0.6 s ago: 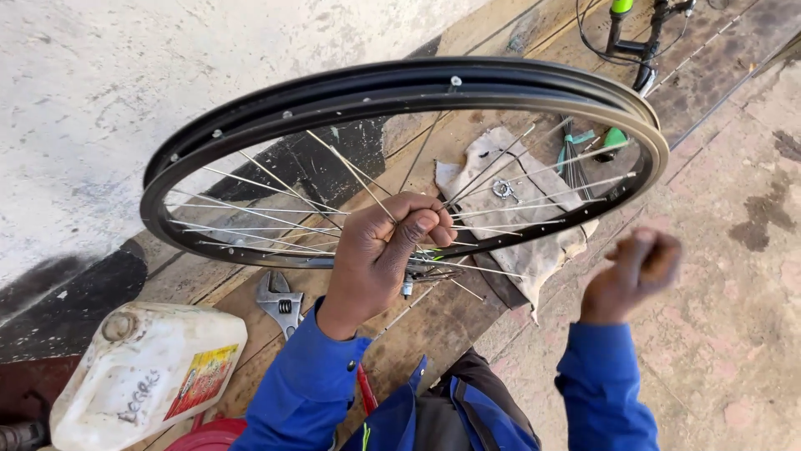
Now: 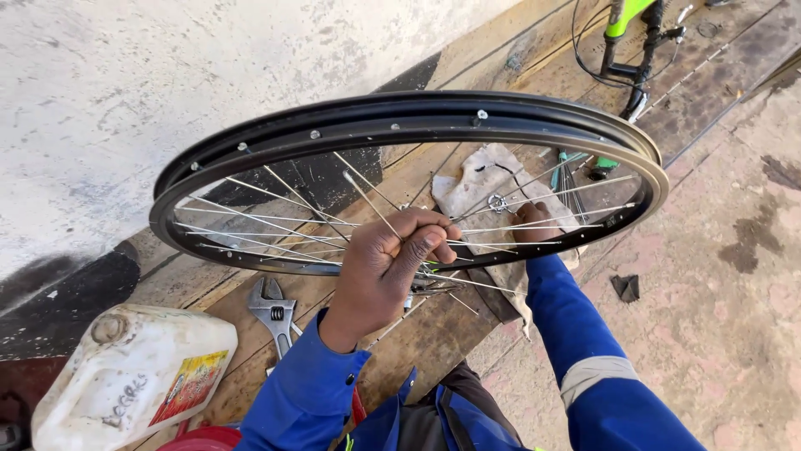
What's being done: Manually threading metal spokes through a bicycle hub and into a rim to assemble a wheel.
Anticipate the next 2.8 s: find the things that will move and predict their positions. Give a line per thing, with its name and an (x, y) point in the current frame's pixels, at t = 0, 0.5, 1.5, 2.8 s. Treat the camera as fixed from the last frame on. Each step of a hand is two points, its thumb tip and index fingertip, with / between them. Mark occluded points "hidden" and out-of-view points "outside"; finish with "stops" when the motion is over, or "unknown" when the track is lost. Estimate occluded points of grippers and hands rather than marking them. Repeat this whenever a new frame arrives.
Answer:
black bicycle wheel with metal spokes: (411, 187) (402, 187) (414, 185) (442, 232)
left hand: (434, 229)/(451, 235) (433, 229)/(453, 233) (440, 223)/(460, 226) (503, 352)/(502, 303)
right hand: (516, 218)/(520, 216) (515, 230)/(517, 223) (539, 255)/(545, 259) (474, 239)/(479, 253)

